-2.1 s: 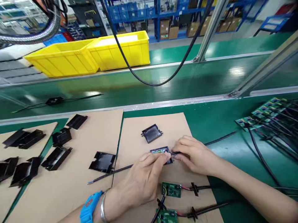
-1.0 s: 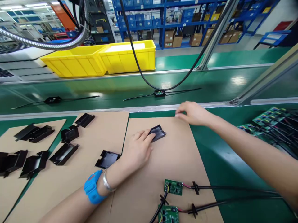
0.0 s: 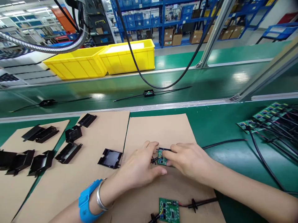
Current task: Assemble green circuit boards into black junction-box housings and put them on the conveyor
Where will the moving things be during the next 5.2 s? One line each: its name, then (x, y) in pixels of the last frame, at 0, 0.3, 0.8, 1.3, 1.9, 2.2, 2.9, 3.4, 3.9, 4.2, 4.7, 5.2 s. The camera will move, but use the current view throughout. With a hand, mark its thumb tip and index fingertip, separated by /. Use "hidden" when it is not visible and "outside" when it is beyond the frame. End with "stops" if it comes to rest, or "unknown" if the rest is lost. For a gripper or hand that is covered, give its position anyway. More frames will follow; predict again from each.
black junction-box housing: (162, 156) (162, 157) (164, 157) (166, 156) (168, 155) (168, 154) (168, 155) (169, 161) (169, 156) (168, 155) stops
green circuit board with cables: (162, 157) (163, 157) (164, 158) (165, 157) (165, 159) (164, 158) (164, 158) (168, 163) (169, 157) (169, 157) (169, 157) (167, 155)
left hand: (161, 167)/(159, 144) (158, 164)/(162, 148) (151, 161)/(157, 159) (156, 157)/(157, 163) (151, 159)/(156, 160) (156, 158)/(158, 157) (149, 162)/(150, 165) (149, 163)/(152, 162) (161, 168)/(171, 162) (159, 167)/(169, 162) (160, 168)/(167, 168) (163, 168)/(169, 164)
right hand: (170, 159)/(169, 159) (171, 159)/(169, 157) (172, 157)/(170, 158) (171, 156)/(169, 158) (172, 155)/(170, 158) (172, 154)/(170, 158) (169, 155)/(167, 157) (162, 161)/(158, 151) (185, 156)/(181, 152) (187, 154)/(186, 158) (183, 155)/(183, 164) (179, 159)/(180, 163)

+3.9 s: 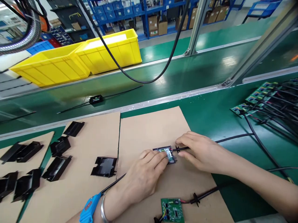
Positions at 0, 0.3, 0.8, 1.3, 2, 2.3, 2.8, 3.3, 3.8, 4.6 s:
left hand: (159, 169)/(169, 160) (157, 167)/(166, 160) (158, 168)/(165, 166) (162, 167)/(167, 161) (157, 170)/(169, 153) (159, 169)/(169, 154) (158, 166)/(166, 150) (161, 171)/(171, 155) (161, 169)/(172, 153) (162, 168)/(164, 165)
right hand: (182, 152)/(178, 148) (184, 149)/(183, 153) (180, 151)/(181, 160) (176, 155)/(178, 159) (182, 152)/(176, 154) (181, 154)/(176, 155) (184, 153)/(175, 153) (184, 154)/(175, 154) stops

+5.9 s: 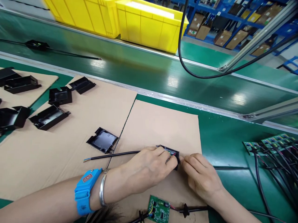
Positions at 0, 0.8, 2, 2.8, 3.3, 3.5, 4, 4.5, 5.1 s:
black junction-box housing: (170, 155) (179, 173) hidden hidden (189, 80) (218, 64) stops
green circuit board with cables: (170, 155) (180, 173) hidden hidden (189, 79) (218, 64) stops
black junction-box housing: (102, 140) (102, 140) (102, 140) (107, 150) (104, 142) (117, 143) (163, 154) (173, 168) (171, 167)
green circuit board with cables: (159, 209) (159, 209) (159, 209) (159, 209) (159, 209) (159, 209) (159, 209) (177, 184) (171, 161)
left hand: (164, 163)/(171, 162) (158, 166)/(165, 167) (165, 169)/(180, 159) (111, 163)/(123, 146) (90, 151)/(104, 130) (112, 150)/(118, 135) (163, 166)/(160, 147) (179, 203)/(177, 171) (165, 170)/(165, 154)
right hand: (187, 165)/(179, 167) (179, 161)/(177, 149) (189, 162)/(184, 158) (179, 160)/(176, 139) (182, 97)/(182, 86) (183, 145)/(178, 139) (164, 193)/(156, 178) (192, 184)/(192, 191) (177, 164)/(170, 158)

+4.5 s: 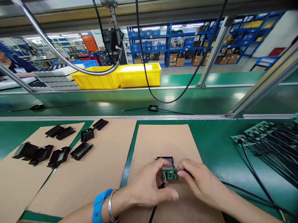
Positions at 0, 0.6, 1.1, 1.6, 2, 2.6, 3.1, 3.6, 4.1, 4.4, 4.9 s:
black junction-box housing: (165, 163) (166, 165) (164, 165) (163, 163) (163, 163) (164, 163) (165, 164) (172, 164) (169, 164) stops
green circuit board with cables: (170, 175) (166, 162) (163, 164) (162, 164) (163, 164) (163, 163) (165, 163) (172, 164) (170, 165) (169, 164) (168, 162)
left hand: (171, 184)/(169, 166) (162, 169)/(162, 158) (158, 174)/(162, 159) (157, 172)/(160, 159) (156, 164)/(154, 169) (149, 170)/(154, 172) (152, 163)/(156, 165) (165, 173)/(173, 170) (163, 174)/(170, 173) (162, 172)/(168, 174) (162, 170)/(172, 167)
right hand: (183, 174)/(184, 180) (172, 164)/(167, 161) (171, 164)/(168, 166) (169, 163)/(168, 166) (172, 163)/(166, 167) (167, 163)/(165, 160) (160, 169)/(164, 160) (174, 174)/(172, 164) (187, 162)/(185, 164) (183, 163)/(179, 169) (182, 168)/(180, 172)

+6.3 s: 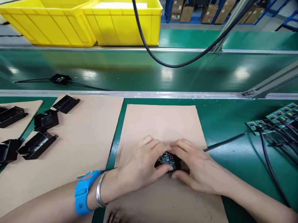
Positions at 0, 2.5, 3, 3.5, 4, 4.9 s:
black junction-box housing: (168, 162) (190, 54) stops
green circuit board with cables: (168, 160) (191, 52) stops
right hand: (176, 170)/(170, 158) (244, 126)/(239, 115) outside unknown

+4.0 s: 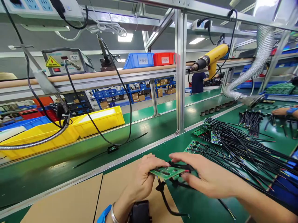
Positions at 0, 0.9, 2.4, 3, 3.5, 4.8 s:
black junction-box housing: (140, 212) (140, 212) (140, 212) (139, 216) (138, 195) (136, 202)
green circuit board with cables: (168, 172) (156, 150) outside (158, 201) (153, 198) (138, 200)
left hand: (157, 169)/(168, 168) (169, 155)/(163, 150) outside outside/(139, 212) (144, 212)/(138, 186) (136, 212)/(136, 196)
right hand: (186, 175)/(172, 155) (174, 165)/(179, 168) outside (156, 211)/(165, 216) (150, 208)/(160, 209) (144, 195)/(143, 197)

